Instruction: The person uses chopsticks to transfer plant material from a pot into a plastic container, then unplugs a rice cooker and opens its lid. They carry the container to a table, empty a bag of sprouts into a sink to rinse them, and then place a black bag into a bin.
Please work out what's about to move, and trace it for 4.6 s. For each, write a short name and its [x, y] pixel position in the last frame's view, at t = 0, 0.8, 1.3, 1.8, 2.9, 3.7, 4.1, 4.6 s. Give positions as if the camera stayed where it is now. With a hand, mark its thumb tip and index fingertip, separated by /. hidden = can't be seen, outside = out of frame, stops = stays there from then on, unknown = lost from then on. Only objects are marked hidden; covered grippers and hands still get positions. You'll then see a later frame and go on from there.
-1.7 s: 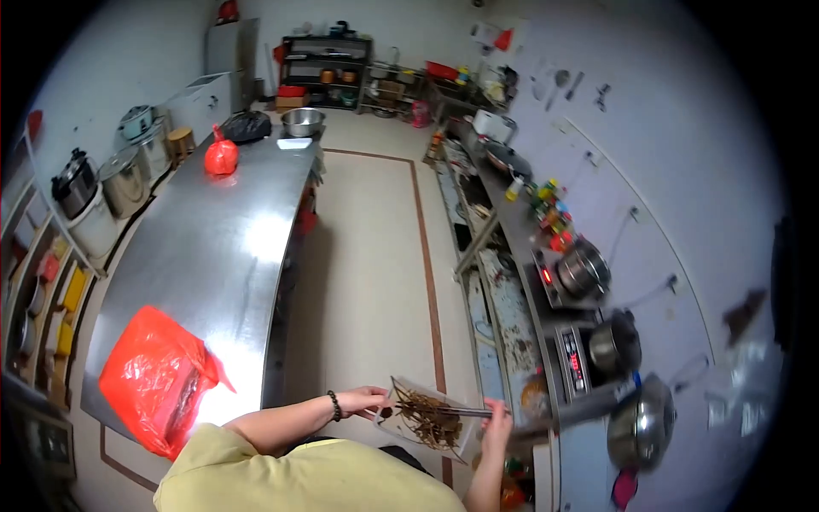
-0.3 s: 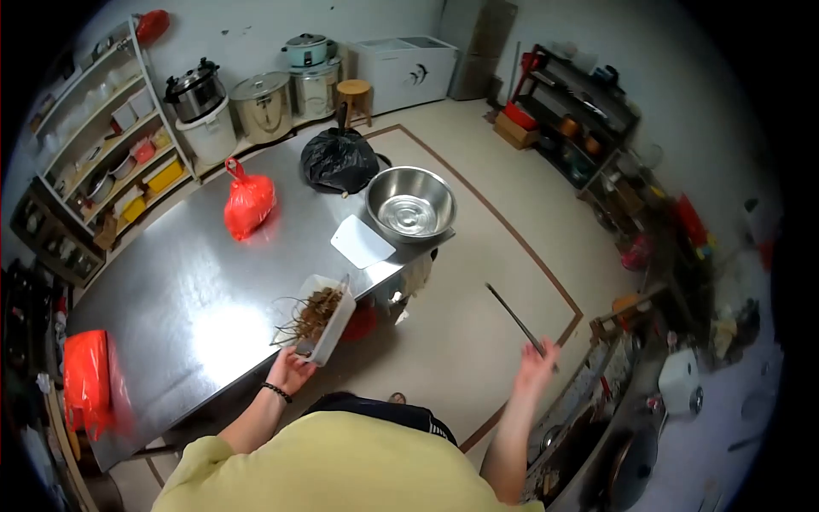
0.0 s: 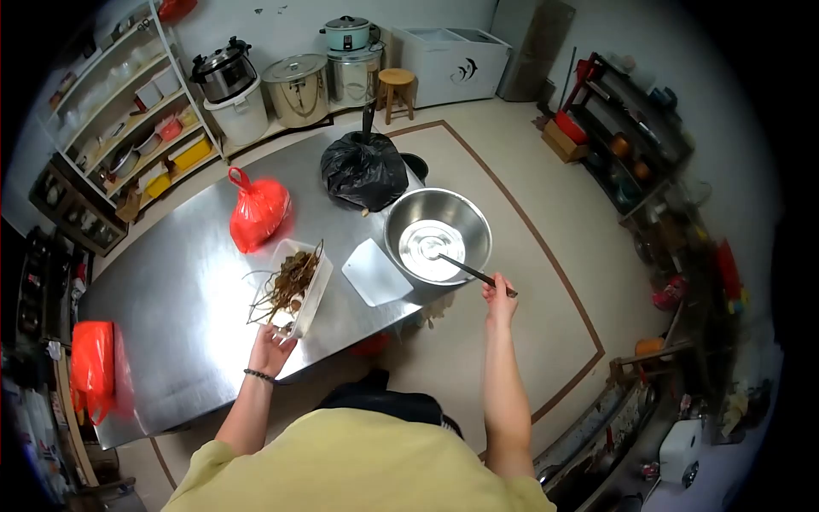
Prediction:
clear plastic container of dried herbs: [293, 287] [310, 268] [343, 184] [383, 172] stops
pair of dark chopsticks: [476, 274] [461, 252] stops
black plastic bag: [363, 170] [356, 166] [510, 119] [598, 386] [694, 282] [724, 282] [715, 290] [728, 298]
left hand: [270, 325]/[278, 327] [300, 291]/[306, 290] [330, 196]/[336, 201] [356, 147]/[342, 147] [706, 275]/[705, 276] [735, 262]/[734, 267] [720, 273]/[720, 275] [739, 287]/[738, 289]
right hand: [501, 280]/[494, 279] [359, 144]/[366, 143] [537, 130]/[539, 127] [625, 371]/[623, 374] [709, 284]/[711, 288] [741, 312]/[740, 314] [720, 297]/[719, 305] [736, 306]/[736, 308]

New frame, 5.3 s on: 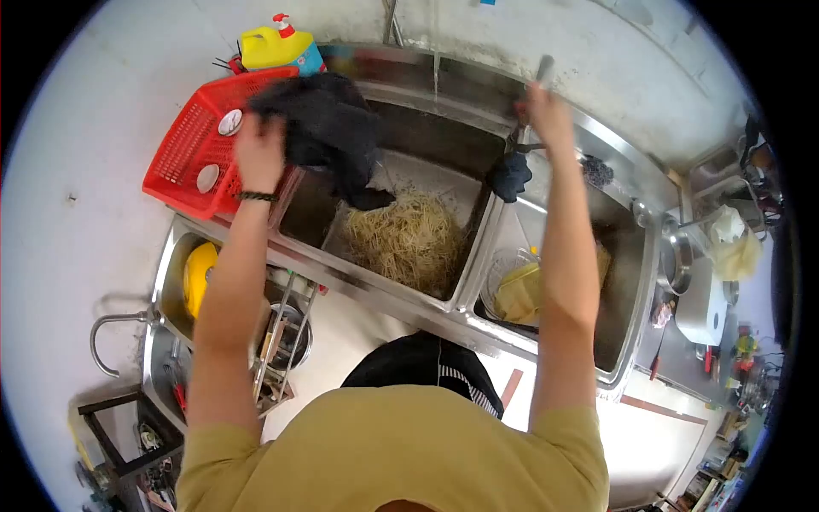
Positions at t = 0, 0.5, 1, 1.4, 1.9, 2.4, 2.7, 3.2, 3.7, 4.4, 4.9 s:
black plastic bag: [322, 128] [266, 167] [251, 204] [387, 201] outside outside outside outside outside outside outside
curved steel faucet: [537, 84] [529, 64] [535, 62] [535, 62] hidden hidden hidden hidden hidden hidden hidden
left hand: [283, 119]/[278, 117] [191, 179]/[192, 168] [170, 219]/[167, 194] [278, 200]/[288, 184] outside outside outside outside outside outside outside/[562, 511]
right hand: [530, 84]/[531, 95] [538, 138]/[543, 147] [428, 233]/[431, 232] [490, 269]/[480, 253] outside outside outside outside outside outside outside

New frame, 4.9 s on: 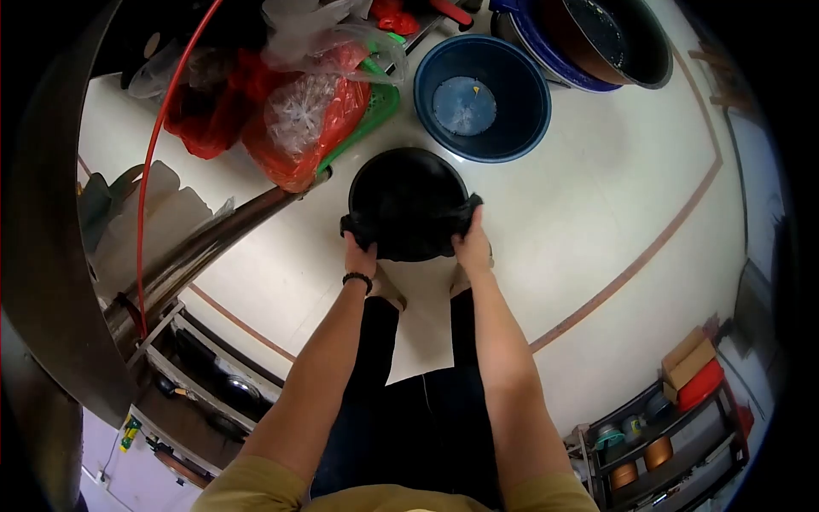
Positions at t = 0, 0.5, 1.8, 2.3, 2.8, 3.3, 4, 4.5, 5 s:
pair of dark chopsticks: [26, 399] [26, 399] [26, 399] [26, 399] [26, 399] [26, 399] [43, 356] hidden hidden
black plastic bag: [409, 228] [420, 248] [420, 239] [414, 248] [412, 243] [384, 198] stops
black waste bin: [408, 201] [408, 201] [421, 229] [416, 240] [412, 237] [387, 198] stops
left hand: [372, 243]/[348, 228] [346, 286]/[346, 276] [386, 240]/[393, 222] [381, 207]/[379, 206] [373, 233]/[368, 241] [319, 327]/[308, 319] [257, 470]/[260, 448] [62, 421]/[82, 412] [85, 416]/[84, 394]
right hand: [455, 234]/[485, 206] [485, 284]/[508, 260] [472, 225]/[474, 216] [456, 203]/[461, 208] [461, 237]/[468, 231] [463, 267]/[461, 263] [56, 372]/[51, 356] unknown

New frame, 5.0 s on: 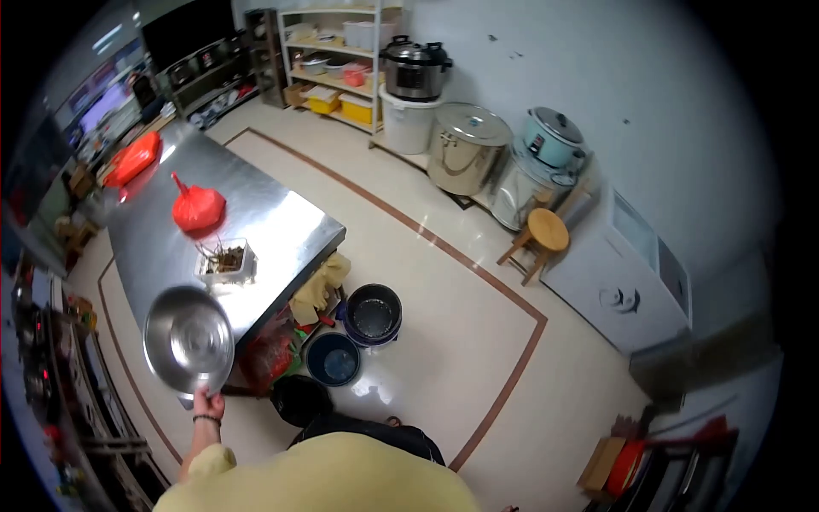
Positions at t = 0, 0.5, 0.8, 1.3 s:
pair of dark chopsticks: [383, 301] [488, 263] [418, 228] [335, 192]
large stainless steel bowl: [188, 340] [304, 237] [318, 271] [440, 365]
left hand: [206, 386]/[207, 384] [315, 281]/[318, 280] [349, 304]/[350, 306] [457, 356]/[453, 352]
right hand: [506, 509]/outside [490, 244]/[486, 253] [406, 159]/[406, 166] [315, 168]/[306, 168]

